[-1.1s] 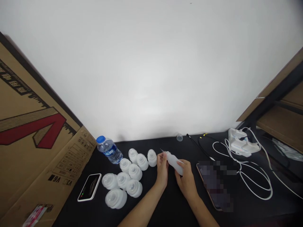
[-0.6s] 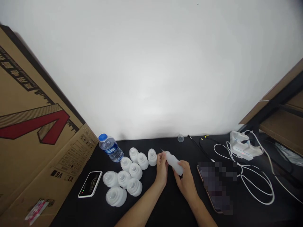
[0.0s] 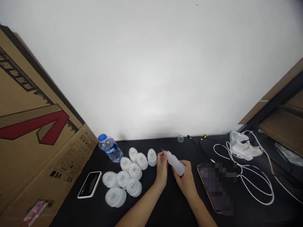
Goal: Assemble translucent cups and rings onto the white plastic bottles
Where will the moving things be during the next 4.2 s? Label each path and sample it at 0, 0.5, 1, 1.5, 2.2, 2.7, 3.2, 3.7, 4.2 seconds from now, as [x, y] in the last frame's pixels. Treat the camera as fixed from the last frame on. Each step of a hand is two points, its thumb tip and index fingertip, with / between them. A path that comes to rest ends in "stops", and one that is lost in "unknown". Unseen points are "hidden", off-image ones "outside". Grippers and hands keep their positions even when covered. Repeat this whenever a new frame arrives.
right hand: [175, 167]/[180, 162] [173, 169]/[178, 164] [174, 168]/[178, 172] [172, 169]/[177, 168] [172, 169]/[177, 166] [172, 169]/[177, 169] [172, 169]/[178, 167] [173, 168]/[178, 167] [172, 169]/[178, 164]

